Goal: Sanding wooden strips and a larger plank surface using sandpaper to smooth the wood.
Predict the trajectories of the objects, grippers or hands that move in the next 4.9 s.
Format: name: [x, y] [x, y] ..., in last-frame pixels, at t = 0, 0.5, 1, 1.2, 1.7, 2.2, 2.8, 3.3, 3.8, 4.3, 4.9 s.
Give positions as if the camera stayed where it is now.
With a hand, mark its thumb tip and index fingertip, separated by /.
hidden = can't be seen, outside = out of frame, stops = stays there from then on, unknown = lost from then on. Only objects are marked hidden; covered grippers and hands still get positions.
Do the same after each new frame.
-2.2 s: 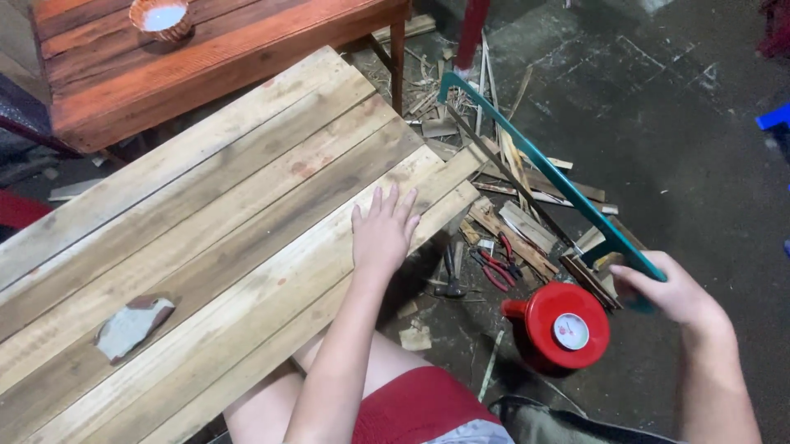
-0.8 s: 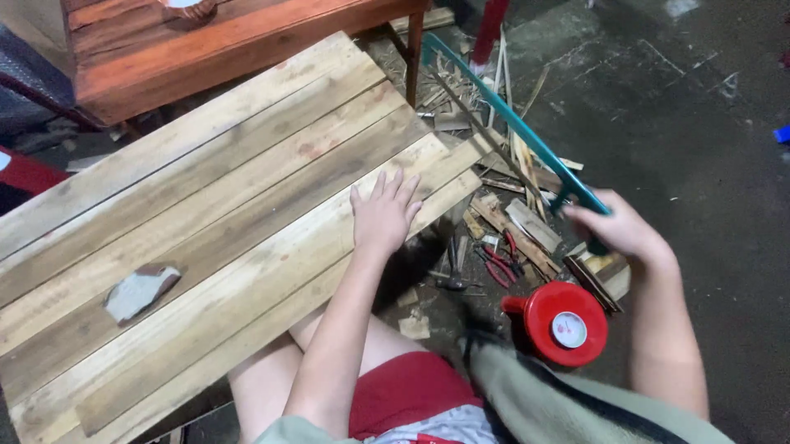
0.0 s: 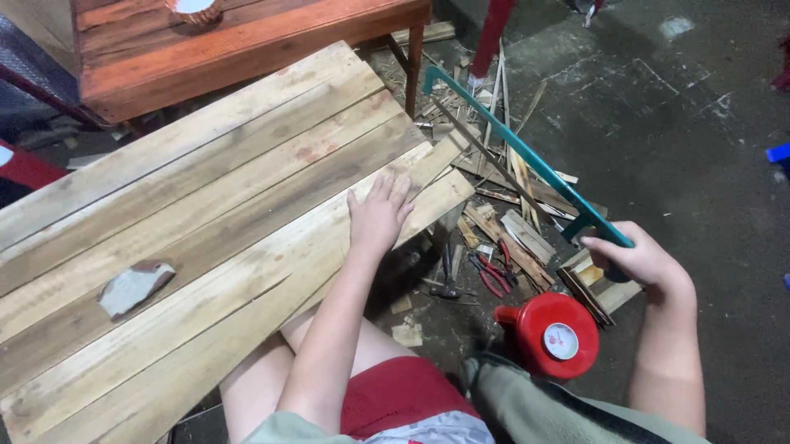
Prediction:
teal hacksaw: [533, 160] [537, 183] [501, 134] [529, 167] [498, 108] [543, 172] [534, 173] [481, 120] [532, 173] [493, 133] [502, 142]
loose wooden strip: [286, 298] [279, 272] [273, 271] [277, 272] [277, 273] [279, 272] [277, 270] [272, 276] stops
right hand: [588, 243]/[594, 255] [584, 269]/[589, 282] [536, 217]/[545, 230] [577, 266]/[581, 274] [536, 192]/[537, 198] [590, 257]/[593, 267] [581, 264]/[584, 275] [521, 198]/[529, 210] [572, 259]/[584, 280] [530, 211]/[538, 225] [548, 225]/[550, 229]

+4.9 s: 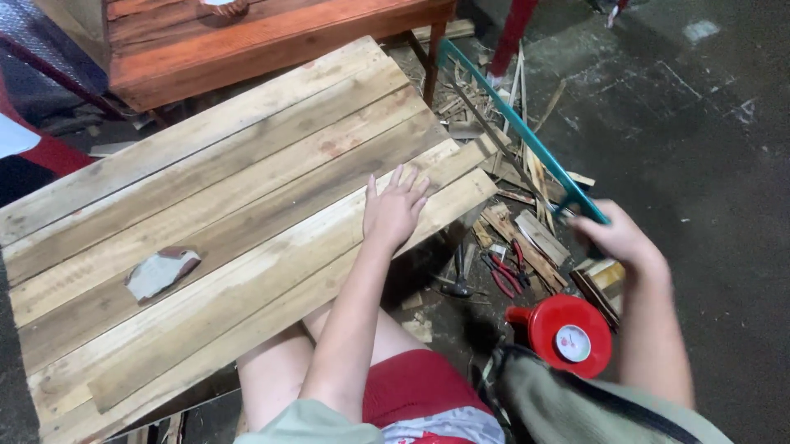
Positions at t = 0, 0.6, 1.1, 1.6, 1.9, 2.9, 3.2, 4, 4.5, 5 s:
teal hacksaw: [528, 138] [550, 160] [515, 129] [562, 156] [518, 119] [537, 153] [547, 162] [546, 157] [520, 122] [529, 140]
right hand: [575, 223]/[576, 227] [604, 260]/[609, 271] [561, 211]/[563, 217] [609, 239]/[612, 250] [550, 191]/[554, 200] [589, 238]/[592, 247] [593, 246]/[601, 260] [598, 260]/[598, 264] [563, 210]/[566, 213] [581, 236]/[581, 239]

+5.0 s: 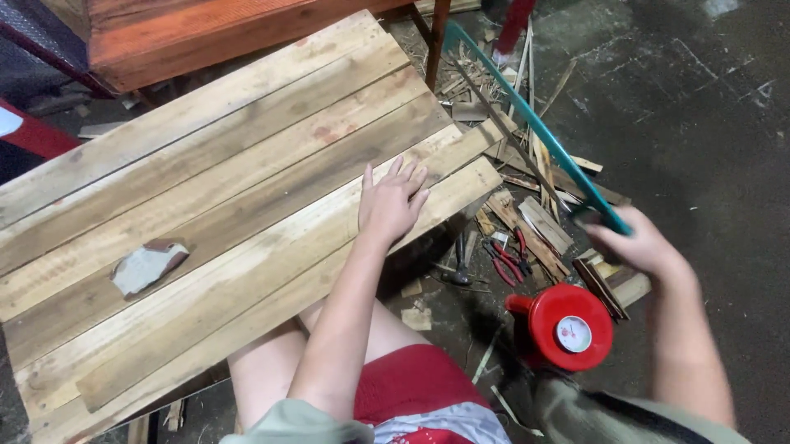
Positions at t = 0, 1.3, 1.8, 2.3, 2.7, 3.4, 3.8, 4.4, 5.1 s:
teal hacksaw: [539, 130] [533, 135] [546, 117] [551, 147] [578, 156] [559, 154] [528, 104] [560, 131] [560, 155]
right hand: [590, 233]/[589, 236] [579, 231]/[587, 239] [584, 209]/[588, 214] [583, 252]/[593, 260] [611, 252]/[625, 273] [597, 266]/[596, 272] [560, 192]/[561, 198] [599, 236]/[603, 238] [599, 267]/[599, 270]

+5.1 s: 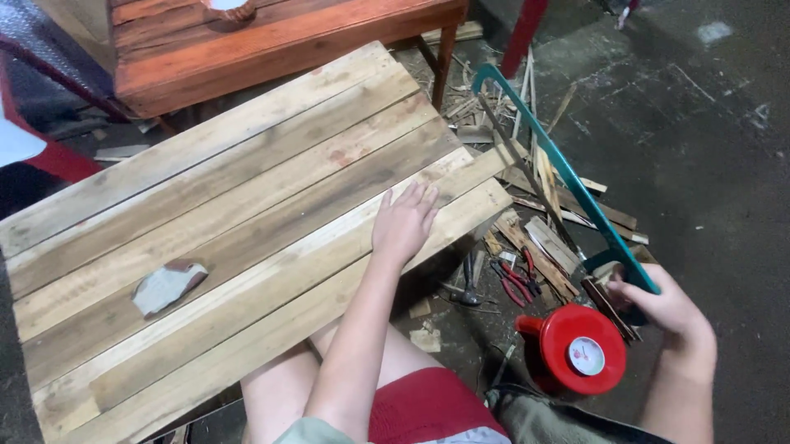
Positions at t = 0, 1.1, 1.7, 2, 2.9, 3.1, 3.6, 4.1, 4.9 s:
teal hacksaw: [568, 176] [594, 196] [533, 126] [550, 152] [530, 142] [572, 181] [535, 143] [548, 145] [549, 120]
right hand: [612, 285]/[612, 287] [644, 300]/[645, 306] [572, 213]/[572, 219] [594, 251]/[596, 255] [576, 236]/[578, 242] [624, 287]/[628, 293] [569, 238]/[571, 243] [588, 252]/[594, 257] [587, 210]/[585, 212]

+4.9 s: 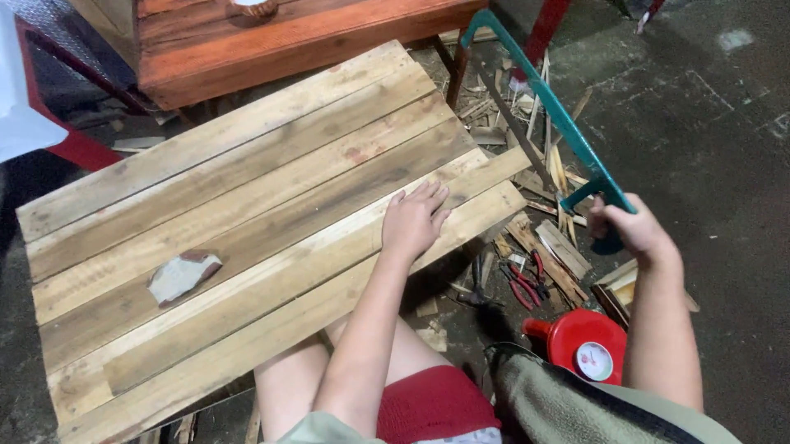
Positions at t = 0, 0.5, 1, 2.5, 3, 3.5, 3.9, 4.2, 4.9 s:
teal hacksaw: [559, 118] [594, 188] [612, 175] [555, 129] [559, 153] [558, 148] [567, 151] [535, 120] [542, 127]
right hand: [594, 210]/[592, 213] [646, 301]/[647, 305] [680, 279]/[677, 286] [592, 224]/[596, 227] [592, 253]/[599, 256] [600, 247]/[601, 249] [610, 254]/[612, 258] [570, 213]/[571, 216] [583, 223]/[583, 224]

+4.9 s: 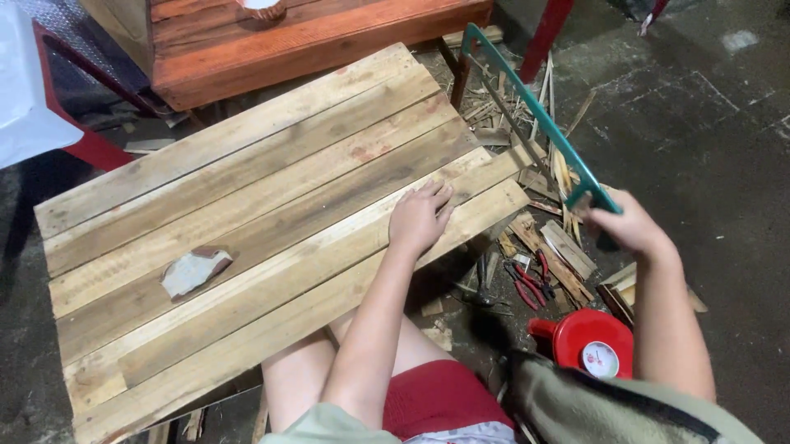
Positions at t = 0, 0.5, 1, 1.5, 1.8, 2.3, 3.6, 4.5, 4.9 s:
teal hacksaw: [547, 123] [490, 146] [473, 176] [444, 205] [464, 213] [441, 206] stops
worn piece of sandpaper: [195, 271] [195, 271] [195, 271] [195, 271] [195, 271] [185, 290] [278, 199] [393, 186] [303, 247]
left hand: [449, 208]/[448, 191] [447, 211]/[447, 194] [438, 258]/[431, 231] [423, 320]/[416, 301] [426, 339]/[423, 336] [357, 342]/[356, 331] [250, 328]/[227, 310] [262, 327]/[236, 307] [264, 330]/[235, 310]
right hand: [586, 218]/[586, 219] [513, 226]/[538, 230] [464, 252]/[501, 248] [451, 308]/[477, 288] [469, 299]/[496, 284] [195, 315]/[175, 289] [289, 208]/[286, 214] [408, 205]/[395, 195] [324, 249]/[301, 249]

